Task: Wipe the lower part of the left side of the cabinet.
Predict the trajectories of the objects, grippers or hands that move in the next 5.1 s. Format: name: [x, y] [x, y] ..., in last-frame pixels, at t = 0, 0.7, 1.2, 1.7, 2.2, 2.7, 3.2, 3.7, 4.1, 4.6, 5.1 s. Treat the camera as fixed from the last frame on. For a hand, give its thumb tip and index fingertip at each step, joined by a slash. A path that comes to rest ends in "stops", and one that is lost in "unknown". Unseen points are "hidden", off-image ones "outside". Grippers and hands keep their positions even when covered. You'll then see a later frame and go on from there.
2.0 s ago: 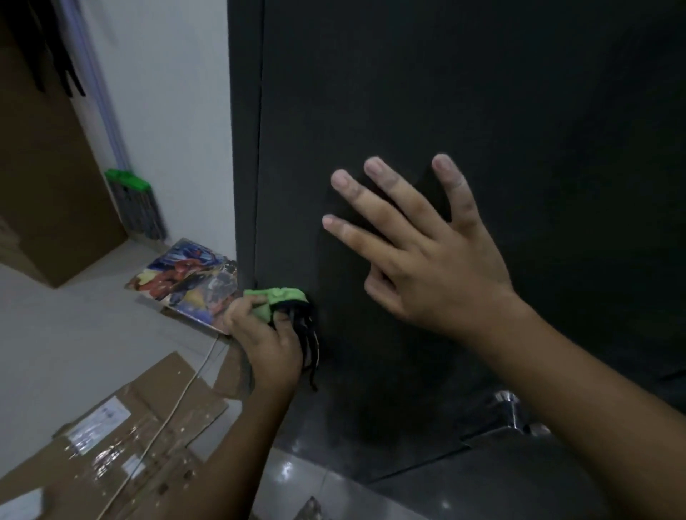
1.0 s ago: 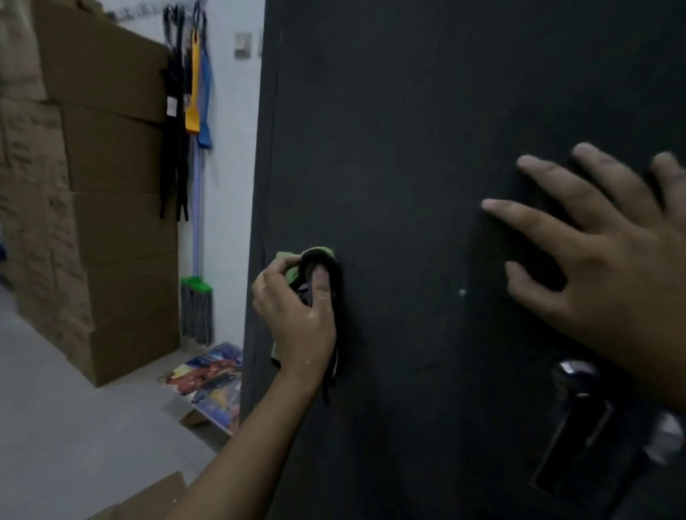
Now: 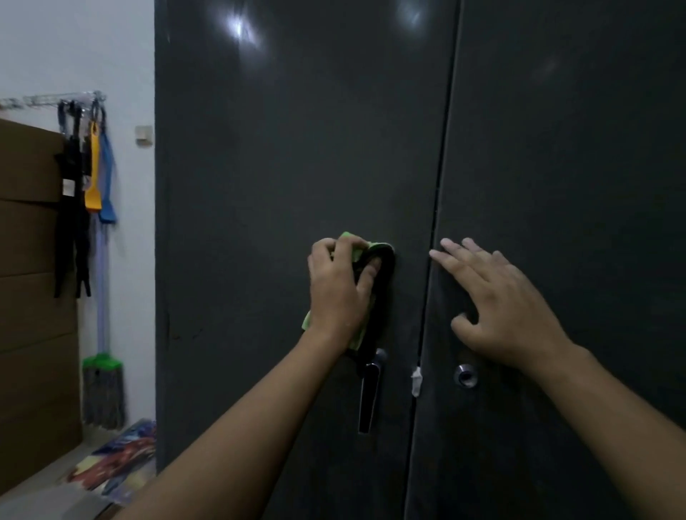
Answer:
green and black cleaning cloth: [357, 281] [463, 315] [478, 312] [456, 284] [490, 331] [564, 381] [564, 428] [611, 365] outside outside outside
left hand: [373, 261]/[362, 245] [464, 289]/[463, 272] [415, 363]/[413, 325] [389, 410]/[394, 367] [376, 422]/[388, 368] [420, 368]/[434, 342] [438, 371]/[451, 325] [556, 338]/[573, 284] [559, 337]/[569, 284] stops
right hand: [456, 317]/[437, 248] [416, 384]/[477, 286] [432, 324]/[421, 278] [424, 279]/[405, 257] [490, 321]/[476, 288] [564, 367]/[541, 335] [560, 423]/[537, 389] [599, 359]/[588, 319] outside outside outside

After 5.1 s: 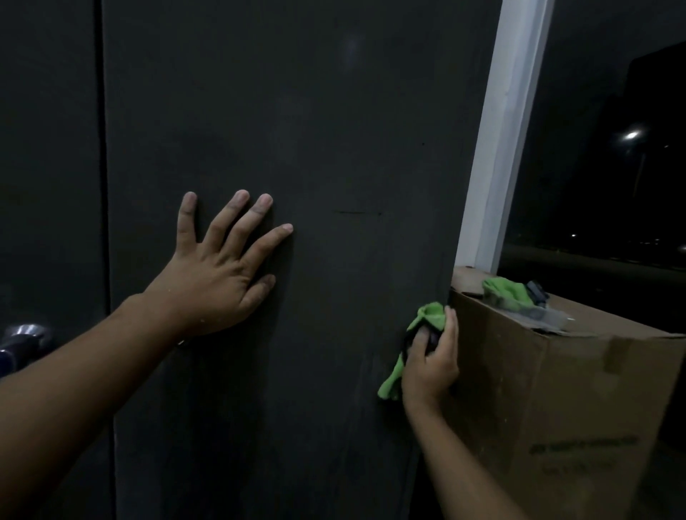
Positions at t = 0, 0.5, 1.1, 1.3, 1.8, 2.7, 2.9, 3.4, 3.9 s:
green and black cleaning cloth: [418, 341] [330, 413] [247, 385] [229, 395] [162, 436] [230, 336] [197, 340] [188, 348] [178, 421]
left hand: [273, 275]/[280, 220] [274, 275]/[283, 219] [271, 277]/[285, 221] [215, 292]/[252, 254] [49, 372]/[64, 331] [40, 378]/[56, 341] [37, 385]/[56, 337] [60, 392]/[53, 338] [54, 392]/[56, 344]
right hand: [426, 328]/[447, 306] [327, 424]/[315, 388] [214, 399]/[198, 361] [216, 392]/[186, 376] [156, 438]/[121, 424] [246, 328]/[225, 293] [206, 335]/[164, 313] [214, 333]/[159, 307] [188, 402]/[153, 385]

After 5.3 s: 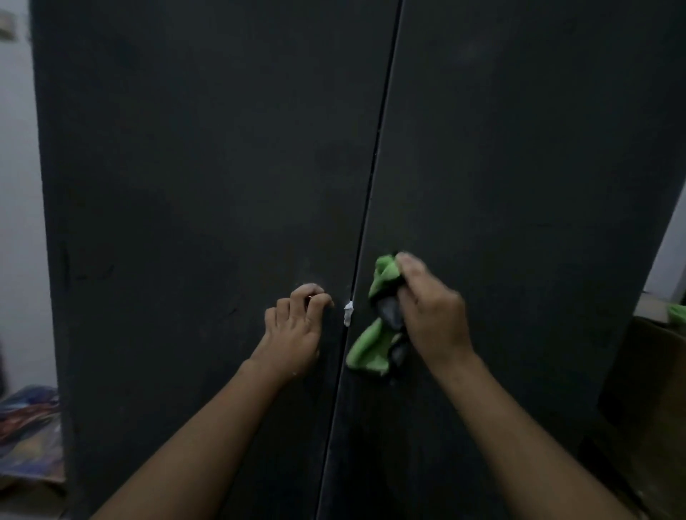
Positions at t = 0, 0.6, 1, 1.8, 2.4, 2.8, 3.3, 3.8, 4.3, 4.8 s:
green and black cleaning cloth: [383, 316] [417, 346] [318, 311] [287, 280] [275, 341] [281, 265] [306, 272] [283, 350] [306, 395] [334, 348]
left hand: [318, 329]/[331, 299] [317, 327]/[332, 297] [320, 280]/[307, 253] [301, 277]/[311, 270] [279, 373]/[277, 337] [284, 268]/[292, 251] [319, 285]/[333, 291] [285, 363]/[282, 331] [329, 408]/[296, 378] [350, 371]/[336, 321]
right hand: [409, 285]/[404, 259] [439, 347]/[403, 317] [333, 278]/[325, 253] [371, 262]/[360, 224] stops

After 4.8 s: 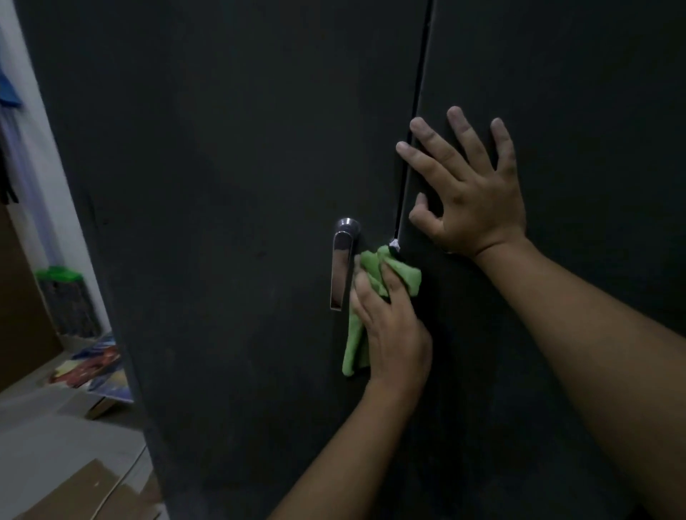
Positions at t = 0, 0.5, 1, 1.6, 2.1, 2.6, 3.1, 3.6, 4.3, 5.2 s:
green and black cleaning cloth: [377, 295] [378, 297] [394, 266] [391, 315] [252, 322] [239, 221] [248, 318] [194, 231] [173, 287] [124, 294]
left hand: [397, 322]/[380, 264] [392, 301]/[385, 258] [405, 273]/[383, 246] [377, 354]/[388, 317] [230, 342]/[244, 295] [283, 234]/[262, 180] [310, 336]/[272, 283] [209, 217]/[175, 208] [187, 285]/[171, 265] [124, 284]/[110, 276]
right hand: [420, 190]/[408, 137] [423, 191]/[409, 139] [424, 191]/[410, 141] [430, 192]/[410, 145] [398, 208]/[387, 172] [308, 215]/[304, 167] [307, 231]/[302, 180] [278, 235]/[270, 182] [275, 244]/[265, 191] [244, 371]/[264, 321]

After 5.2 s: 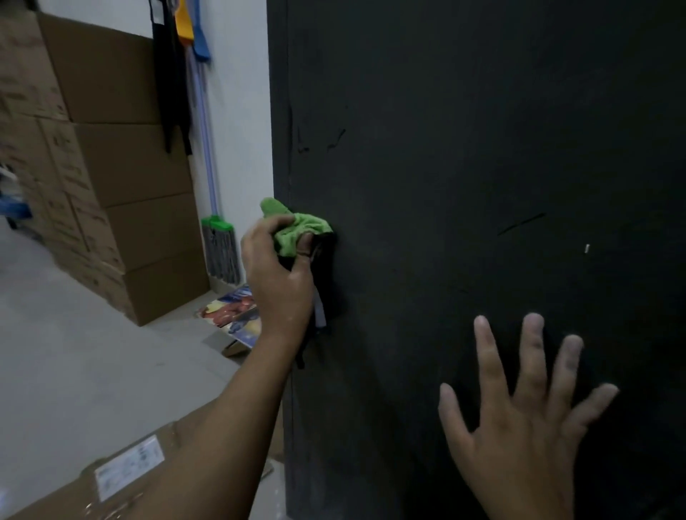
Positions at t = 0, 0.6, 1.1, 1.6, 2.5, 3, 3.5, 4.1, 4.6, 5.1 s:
green and black cleaning cloth: [302, 247] [299, 310] [309, 393] [367, 401] [312, 384] [482, 400] [452, 385] [465, 310] [327, 316] [321, 442]
left hand: [305, 235]/[291, 221] [298, 294]/[290, 290] [306, 373]/[290, 369] [396, 401]/[380, 380] [300, 358]/[292, 360] [467, 400]/[477, 378] [363, 352]/[333, 303] [285, 337]/[276, 308] [270, 395]/[285, 350] [264, 372]/[273, 359]
right hand: [444, 388]/[481, 322] [452, 386]/[470, 329] [454, 387]/[469, 337] [467, 400]/[478, 341] [430, 423]/[427, 363] [428, 451]/[465, 402] [417, 412]/[429, 353] [441, 312]/[452, 266] [319, 307]/[306, 281] [310, 462]/[319, 455]

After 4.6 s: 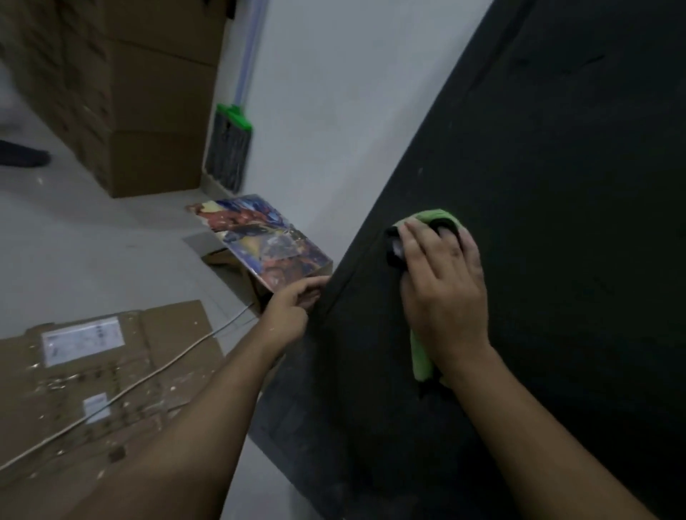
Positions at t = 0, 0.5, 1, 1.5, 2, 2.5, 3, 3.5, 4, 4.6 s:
green and black cleaning cloth: [426, 268] [326, 382] [293, 375] [398, 439] [406, 404] outside outside outside [645, 482] [607, 448]
left hand: [302, 324]/[329, 284] [300, 299]/[313, 288] [298, 306]/[319, 296] [321, 328]/[316, 288] [368, 363]/[364, 306] [477, 408]/[474, 339] [545, 466]/[581, 405] [525, 454]/[570, 407] [514, 453]/[563, 412] [495, 432]/[535, 388]
right hand: [421, 256]/[413, 222] [315, 398]/[318, 392] [291, 397]/[271, 364] [405, 455]/[382, 412] [409, 428]/[394, 398] outside/[682, 506] outside [599, 515]/[602, 481] [629, 488]/[683, 457] [581, 452]/[603, 408]

